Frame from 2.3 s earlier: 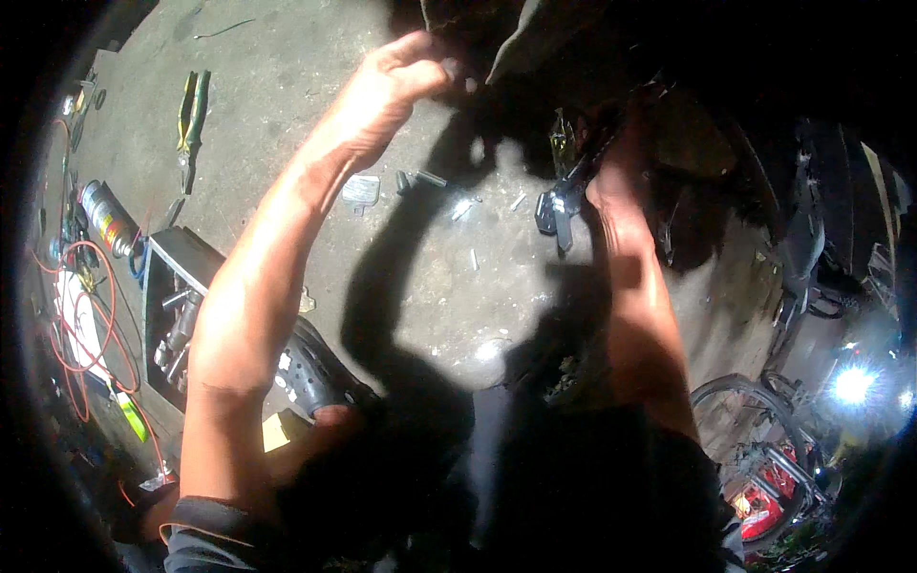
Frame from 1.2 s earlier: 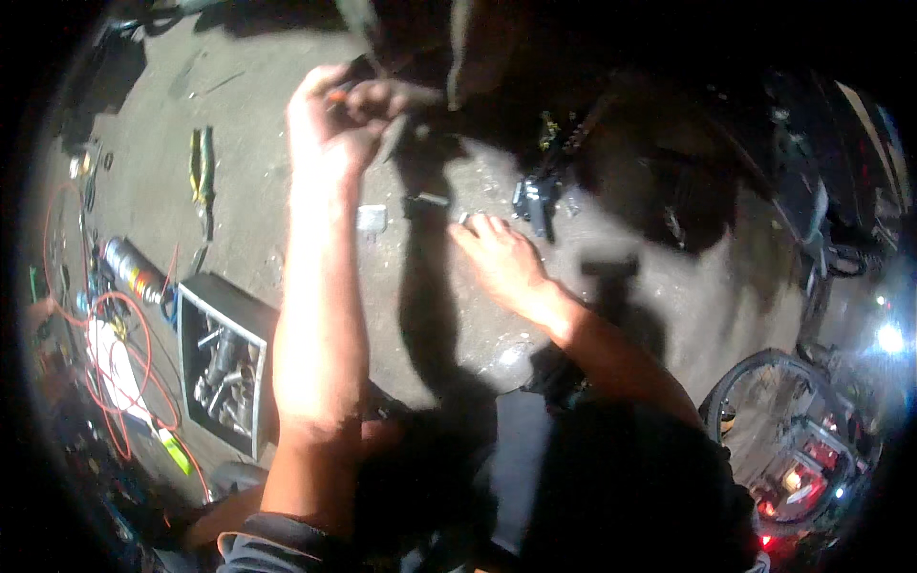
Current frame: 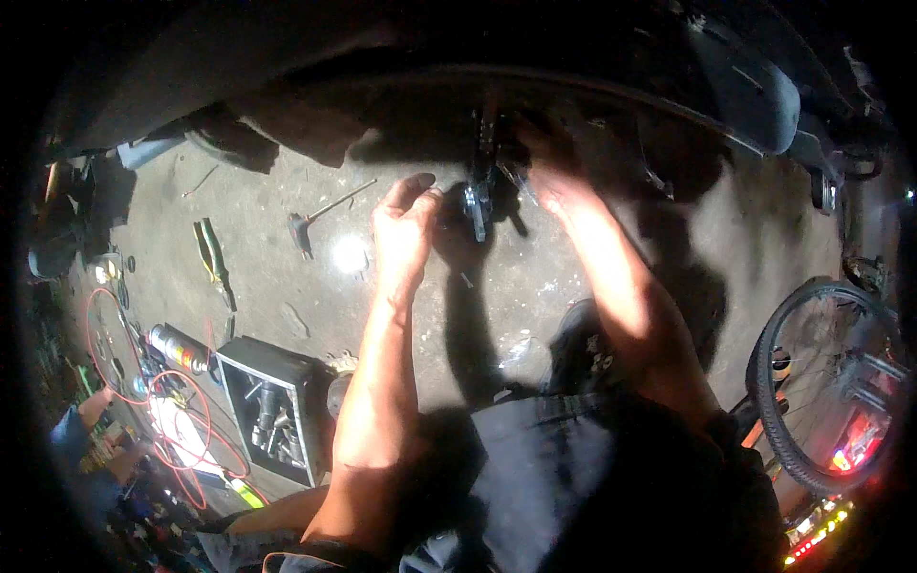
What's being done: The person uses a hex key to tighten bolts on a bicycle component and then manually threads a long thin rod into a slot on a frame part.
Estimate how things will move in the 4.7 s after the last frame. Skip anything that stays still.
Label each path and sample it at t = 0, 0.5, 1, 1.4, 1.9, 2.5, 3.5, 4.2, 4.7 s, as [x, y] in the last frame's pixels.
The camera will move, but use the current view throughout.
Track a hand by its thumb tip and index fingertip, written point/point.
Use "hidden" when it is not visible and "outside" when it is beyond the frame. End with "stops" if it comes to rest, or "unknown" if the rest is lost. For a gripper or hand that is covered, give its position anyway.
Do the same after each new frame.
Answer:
black adjustable kickstand: [483, 165] [489, 159] [492, 137] [483, 172] [432, 168] hidden hidden hidden hidden
left hand: [436, 192]/[435, 179] [482, 173]/[475, 165] [501, 160]/[484, 145] [430, 143]/[420, 125] [423, 166]/[399, 126] unknown
right hand: [516, 124]/[513, 105] [505, 119]/[498, 100] [557, 121]/[555, 107] [588, 131]/[591, 121] [515, 115]/[512, 104] [482, 136]/[473, 121] [470, 120]/[453, 108] [475, 116]/[455, 107] [483, 120]/[469, 111]

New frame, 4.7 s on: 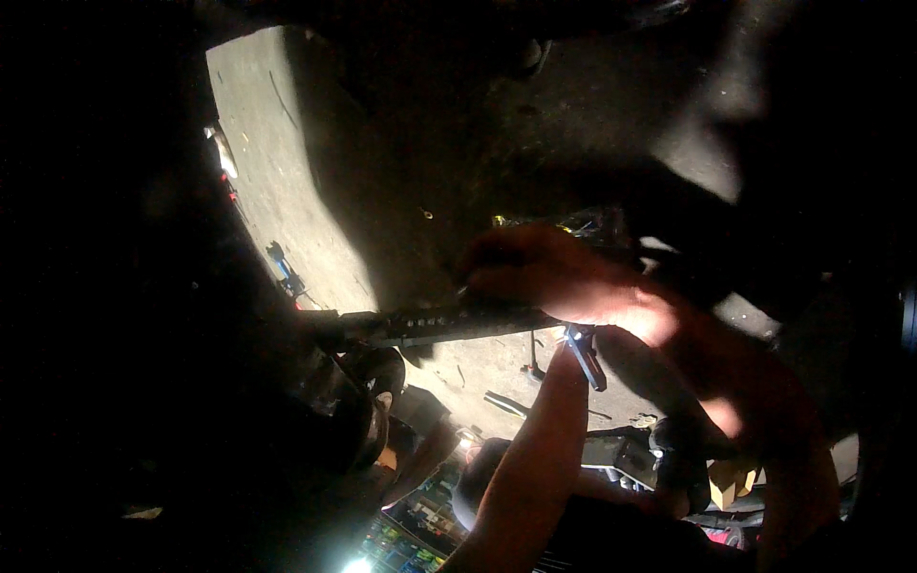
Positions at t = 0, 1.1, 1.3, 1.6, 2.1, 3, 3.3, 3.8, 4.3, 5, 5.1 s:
right hand: [479, 283]/[467, 284] [464, 308]/[457, 313] [464, 296]/[460, 305] [460, 291]/[448, 283] [470, 309]/[457, 292] [465, 283]/[458, 279] [463, 286]/[462, 288] [446, 298]/[446, 292] [462, 284]/[450, 273] [455, 292]/[465, 287] [439, 294]/[447, 289]

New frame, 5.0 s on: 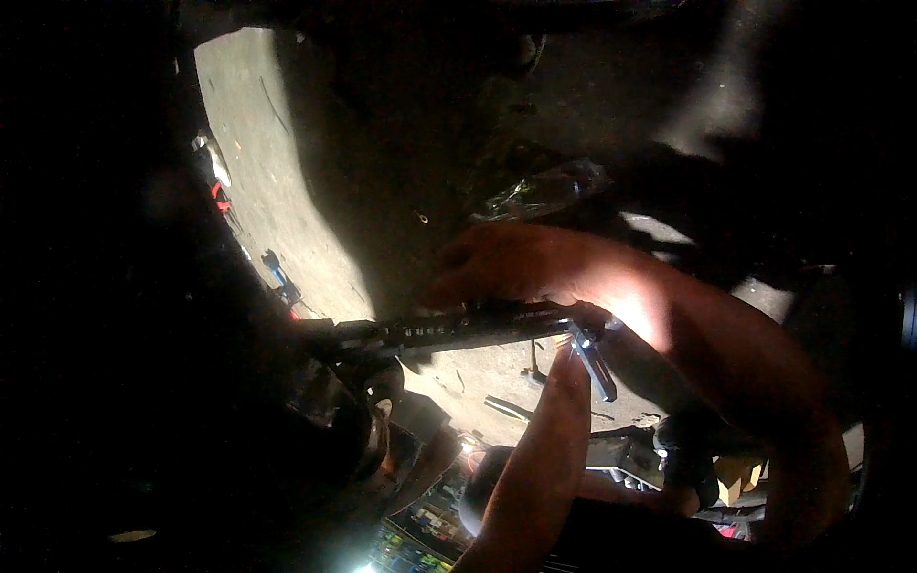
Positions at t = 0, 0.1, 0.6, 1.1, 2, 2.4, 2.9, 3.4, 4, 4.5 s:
black adjustable kickstand: hidden hidden hidden [496, 314] [555, 283] [532, 281] [517, 262] [532, 240] [520, 271] [514, 224]
right hand: [441, 301]/[452, 295] [425, 304]/[434, 298] [432, 300]/[442, 306] [449, 278]/[451, 267] [488, 222]/[483, 213] [477, 236]/[457, 216] [531, 219]/[470, 205] [528, 232]/[501, 201] [501, 268]/[461, 236] [547, 203]/[466, 240]

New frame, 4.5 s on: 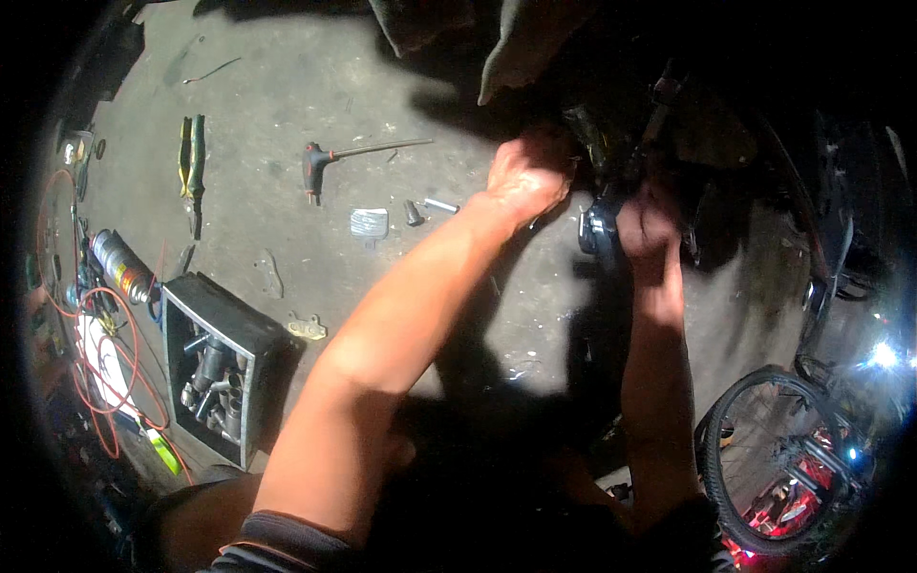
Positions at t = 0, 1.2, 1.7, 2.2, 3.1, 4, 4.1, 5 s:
black adjustable kickstand: [628, 172] [602, 165] [608, 164] [609, 170] [605, 166] [603, 152] [616, 138] [558, 132]
left hand: [562, 158]/[569, 140] [590, 124]/[606, 122] [614, 109]/[623, 122] [615, 126]/[625, 137] [601, 140]/[594, 121] [597, 189]/[579, 144] [620, 172]/[598, 133] [606, 154]/[594, 121]
right hand: [628, 188]/[638, 149] [614, 165]/[603, 157] [617, 187]/[618, 156] [607, 186]/[619, 156] [578, 160]/[584, 127] [589, 152]/[586, 129] [594, 147]/[593, 126] [564, 149]/[562, 128]

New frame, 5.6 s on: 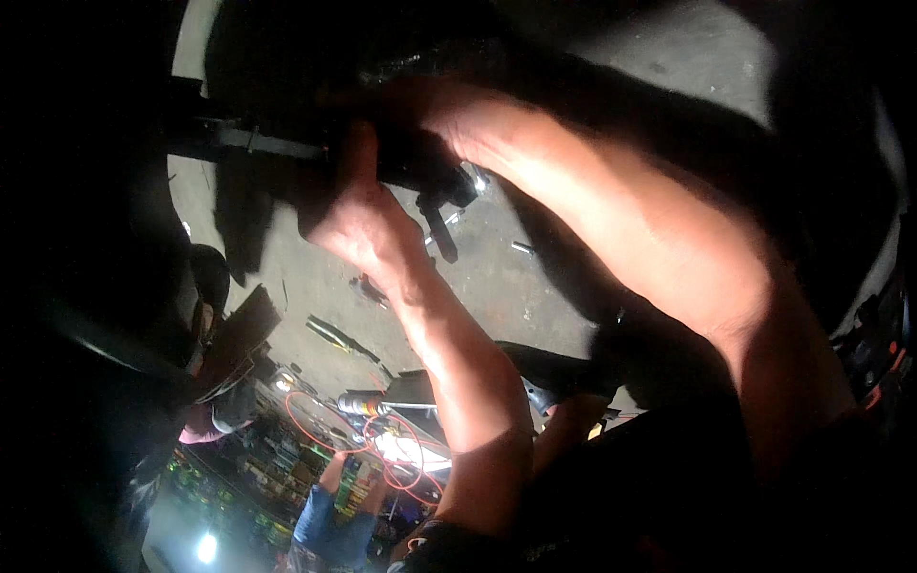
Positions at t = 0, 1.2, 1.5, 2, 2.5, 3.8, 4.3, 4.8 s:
T-handle hex key with black and orange grip: [367, 288] [367, 288] [367, 288] [367, 288] [385, 252] [359, 269] [308, 266] hidden
black adjustable kickstand: [337, 155] [385, 162] [384, 160] [393, 155] [454, 147] [429, 135] [481, 68] [471, 100]
left hand: [350, 137]/[319, 130] [405, 148]/[379, 133] [401, 150]/[372, 135] [405, 144]/[373, 133] [391, 238]/[372, 226] [385, 285]/[373, 261] [295, 225]/[299, 203] [313, 115]/[313, 93]
right hand: [375, 140]/[359, 121] [362, 121]/[343, 108] [355, 122]/[338, 111] [364, 128]/[349, 119] [412, 97]/[395, 84] [385, 77]/[376, 95] [443, 37]/[433, 38] [410, 35]/[400, 43]

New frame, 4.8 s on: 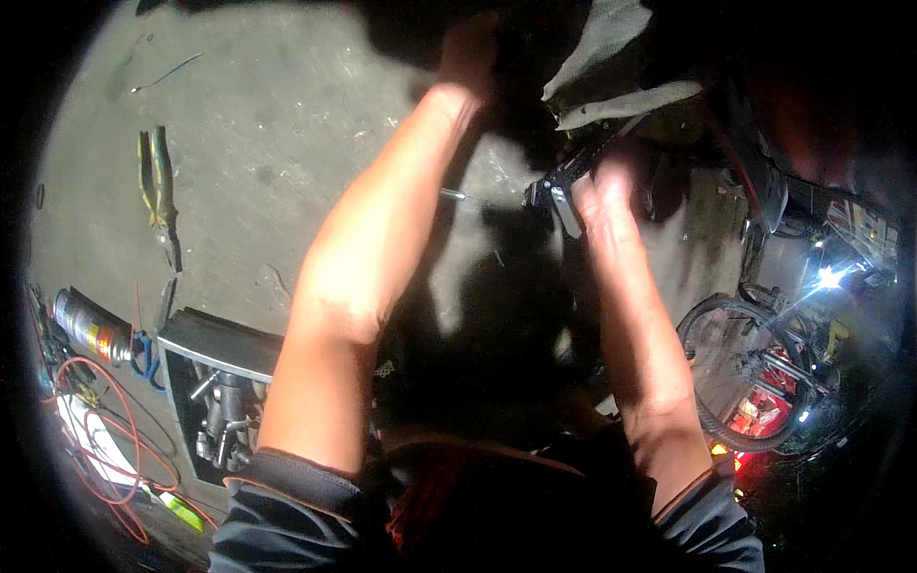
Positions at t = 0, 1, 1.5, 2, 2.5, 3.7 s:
black adjustable kickstand: [576, 163] [575, 163] [582, 164] [580, 163] [580, 162] [633, 183]
left hand: [501, 35]/[514, 30] [541, 72]/[551, 70] [504, 20]/[511, 14] [512, 37]/[512, 28] [519, 41]/[515, 27] [507, 45]/[518, 45]
right hand: [619, 130]/[601, 116] [624, 126]/[606, 110] [627, 127]/[610, 119] [627, 128]/[601, 118] [605, 139]/[596, 121] [621, 146]/[624, 153]

